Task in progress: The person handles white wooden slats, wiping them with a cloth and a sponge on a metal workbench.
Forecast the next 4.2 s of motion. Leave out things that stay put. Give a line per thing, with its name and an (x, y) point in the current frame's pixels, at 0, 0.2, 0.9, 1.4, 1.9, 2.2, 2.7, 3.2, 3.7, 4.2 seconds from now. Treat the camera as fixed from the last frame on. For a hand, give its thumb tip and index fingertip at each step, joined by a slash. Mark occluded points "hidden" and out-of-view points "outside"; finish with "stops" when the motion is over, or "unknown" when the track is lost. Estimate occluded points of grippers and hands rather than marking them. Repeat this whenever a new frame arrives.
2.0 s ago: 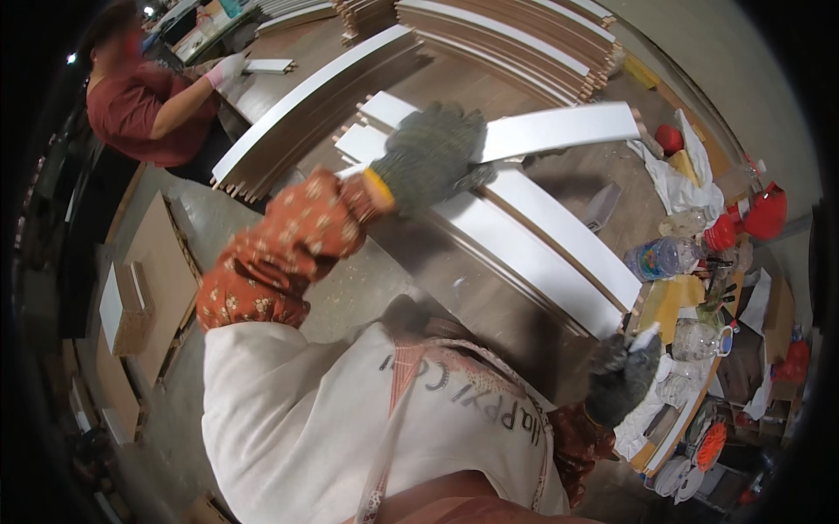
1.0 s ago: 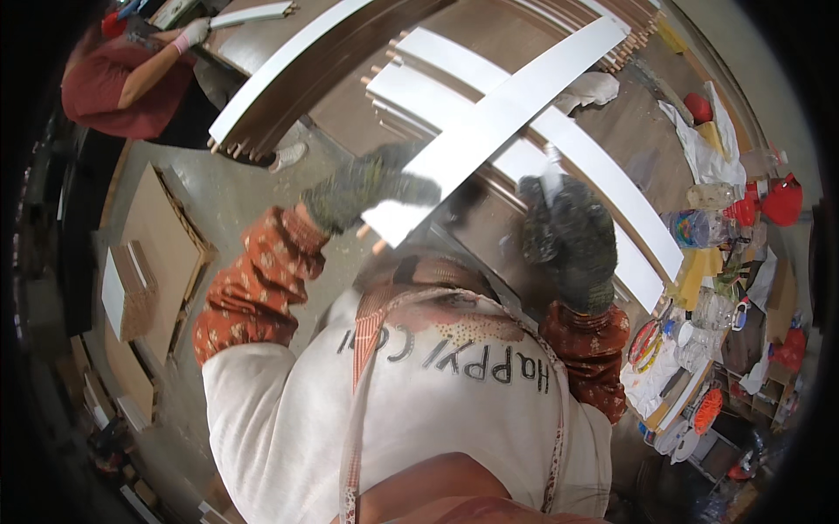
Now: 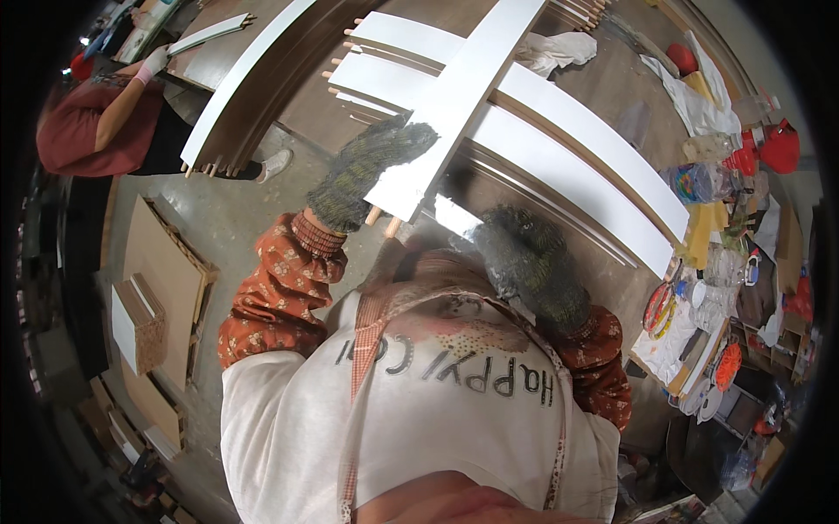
white wooden slat with dowels: (469, 76) (476, 66) (475, 75) (474, 79) (473, 76) (475, 76) (471, 78) (471, 79) (490, 62) (489, 53)
small metal scraper blade: (456, 217) (441, 212) (461, 200) (458, 217) (456, 204) (457, 203) (459, 213) (457, 213) (562, 194) (580, 204)
left hand: (416, 190)/(433, 141) (412, 178)/(430, 140) (412, 168)/(435, 143) (411, 172)/(443, 148) (416, 182)/(432, 142) (414, 180)/(435, 142) (423, 199)/(436, 139) (415, 178)/(433, 142) (409, 169)/(413, 136) (460, 171)/(440, 111)
right hand: (471, 259)/(469, 232) (472, 249)/(466, 225) (488, 231)/(483, 192) (487, 248)/(487, 199) (481, 236)/(475, 193) (475, 236)/(480, 178) (486, 241)/(484, 189) (480, 244)/(482, 193) (574, 225)/(580, 199) (589, 232)/(598, 204)

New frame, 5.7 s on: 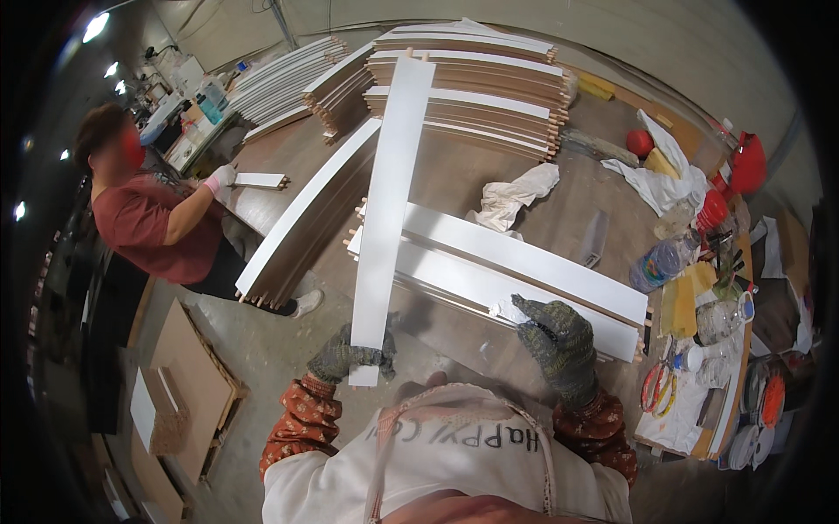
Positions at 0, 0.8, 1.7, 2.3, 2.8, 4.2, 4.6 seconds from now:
white wooden slat with dowels: (389, 203) (451, 266) (465, 269) (291, 210) (319, 192) (316, 179) (314, 181)
small metal scraper blade: (509, 312) (456, 199) (483, 204) (524, 221) (561, 238) (566, 259) (575, 271)
left hand: (382, 355)/(392, 317) (324, 335)/(305, 290) (362, 311)/(339, 268) (262, 311)/(231, 286) (271, 268)/(247, 243) (262, 272)/(239, 248) (269, 262)/(251, 241)
right hand: (526, 332)/(520, 314) (473, 214)/(467, 202) (491, 221)/(486, 200) (584, 240)/(558, 212) (565, 257)/(550, 232) (570, 276)/(556, 257) (575, 287)/(563, 267)

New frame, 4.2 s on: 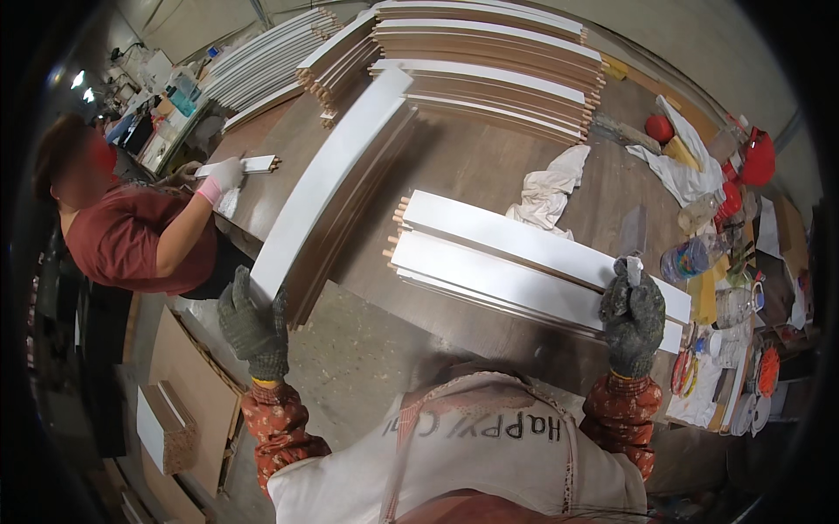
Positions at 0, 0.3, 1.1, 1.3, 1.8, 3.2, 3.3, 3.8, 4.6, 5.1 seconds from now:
white wooden slat with dowels: (324, 170) (320, 172) (316, 192) stops
white wooden slat with dowels: (544, 248) (544, 248) (584, 261) (589, 270) (632, 313) (611, 314) (610, 314) (615, 316) (587, 260) (547, 237)
small metal scraper blade: (633, 270) (641, 282) (664, 369) (689, 385) (681, 355) (659, 347) (664, 344) (660, 342) (710, 334) (718, 353)
left hand: (276, 294)/(243, 271) (279, 277)/(253, 255) (536, 270)/(540, 220) (528, 268)/(545, 224) (610, 329)/(652, 283) (600, 340)/(631, 299) (599, 341)/(631, 299) (604, 348)/(638, 302) (636, 329)/(659, 284) (553, 268)/(530, 208)
right hand: (640, 289)/(619, 265) (645, 300)/(625, 275) (673, 385)/(658, 358) (690, 403)/(682, 377) (677, 375)/(685, 357) (658, 365)/(667, 350) (659, 366)/(669, 348) (663, 359)/(671, 340) (702, 351)/(715, 338) (707, 371)/(717, 358)

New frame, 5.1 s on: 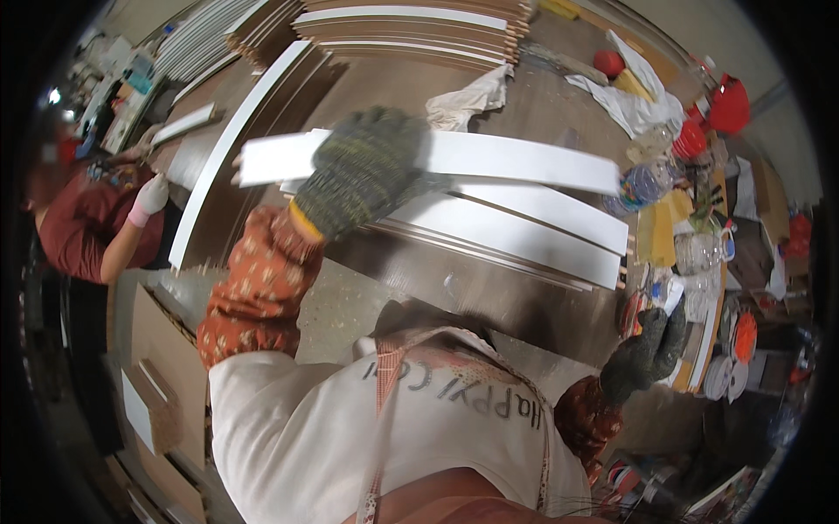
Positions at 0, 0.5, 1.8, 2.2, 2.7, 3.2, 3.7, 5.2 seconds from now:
white wooden slat with dowels: (433, 153) (418, 176) (435, 216) (471, 172) (457, 164) (439, 174) (448, 165) (422, 201)
small metal scraper blade: (673, 295) (589, 213) (610, 239) (669, 296) hidden hidden hidden hidden
yellow sponge: (663, 225) (663, 225) (663, 225) (663, 225) (663, 225) (664, 212) (378, 230) (525, 185)
left hand: (441, 185)/(413, 125) (279, 224)/(279, 213) (333, 300)/(299, 229) (328, 265)/(319, 208) (335, 267)/(319, 225) (338, 289)/(309, 250) (344, 297)/(323, 252) (326, 318)/(333, 287)
right hand: (659, 316)/(672, 301) (584, 238)/(599, 211) (601, 261)/(614, 237) (659, 306)/(669, 296) (692, 295)/(705, 299) (642, 231)/(673, 208) (446, 238)/(424, 179) (527, 217)/(524, 147)

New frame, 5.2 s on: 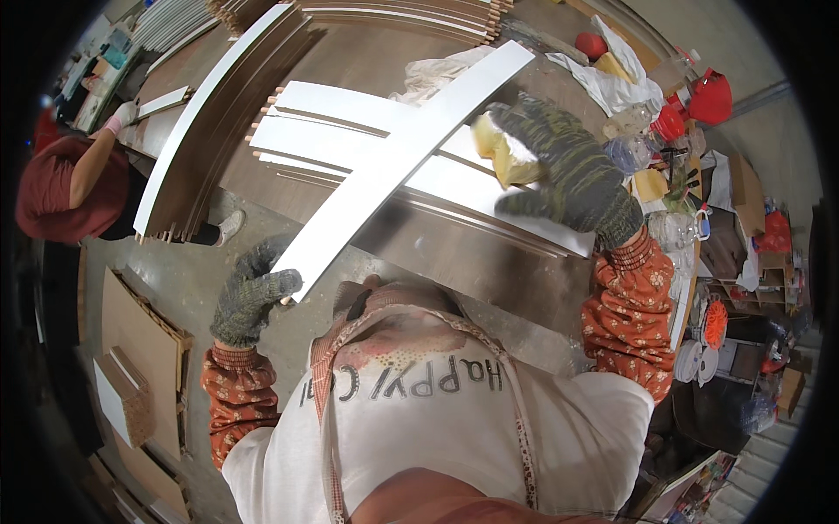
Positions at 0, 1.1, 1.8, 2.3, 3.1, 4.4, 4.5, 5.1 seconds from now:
white wooden slat with dowels: (400, 157) (303, 146) (303, 141) (346, 138) (323, 84) (84, 158) (157, 81) (233, 42)
white wooden slat with dowels: (439, 181) (439, 181) (439, 181) (439, 181) (439, 181) (406, 244) (411, 250) (412, 263)
yellow sponge: (505, 148) hidden (568, 93) stops
crumpled white cloth: (439, 76) (442, 54) outside (424, 69) (522, 15) (408, 228) (443, 229) (558, 282)
left hand: (295, 277)/(303, 246) (243, 273)/(262, 254) (258, 268)/(260, 242) (266, 270)/(274, 230) (295, 249)/(258, 193) (119, 182)/(97, 157) (172, 136)/(139, 122) (224, 89)/(198, 64)
right hand: (507, 176)/(508, 108) (465, 40)/(463, 36) outside (437, 65)/(419, 45) outside (393, 260)/(371, 213) (417, 251)/(400, 200) (515, 296)/(537, 252)

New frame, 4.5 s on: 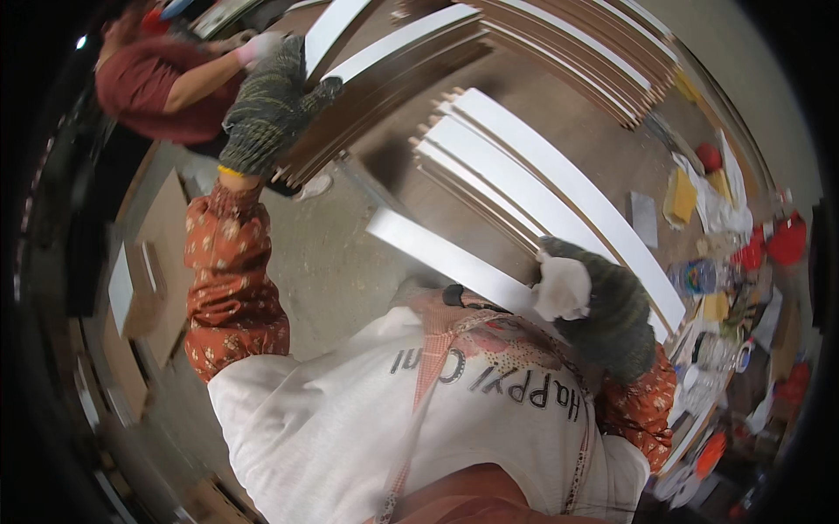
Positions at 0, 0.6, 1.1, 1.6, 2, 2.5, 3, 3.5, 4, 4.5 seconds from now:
white wooden slat with dowels: (334, 24) (401, 22) (367, 56) stops
white wooden slat with dowels: (498, 287) (511, 291) (497, 291) (595, 216) (591, 200) (550, 205) (616, 267) (579, 269) (573, 242) (581, 247)
crumpled white cloth: (561, 288) (618, 365) (519, 335) (612, 351) (496, 209) (695, 175) (665, 235) stops
left hand: (327, 86)/(294, 54) (381, 63)/(359, 27) (413, 267)/(448, 235) (470, 212)/(500, 167) (446, 214)/(464, 164) (387, 184)/(422, 156) (520, 97)/(580, 65) (580, 299)/(583, 294) (552, 315)/(557, 289) (564, 316)/(563, 278)
right hand: (541, 302)/(543, 252) (589, 364)/(619, 333) (539, 345)/(556, 306) (635, 352)/(670, 320) (540, 229)/(557, 183) (686, 193)/(704, 182) (641, 342)/(648, 335) (598, 379)/(603, 362) (697, 386)/(710, 382) (701, 389)/(704, 385)

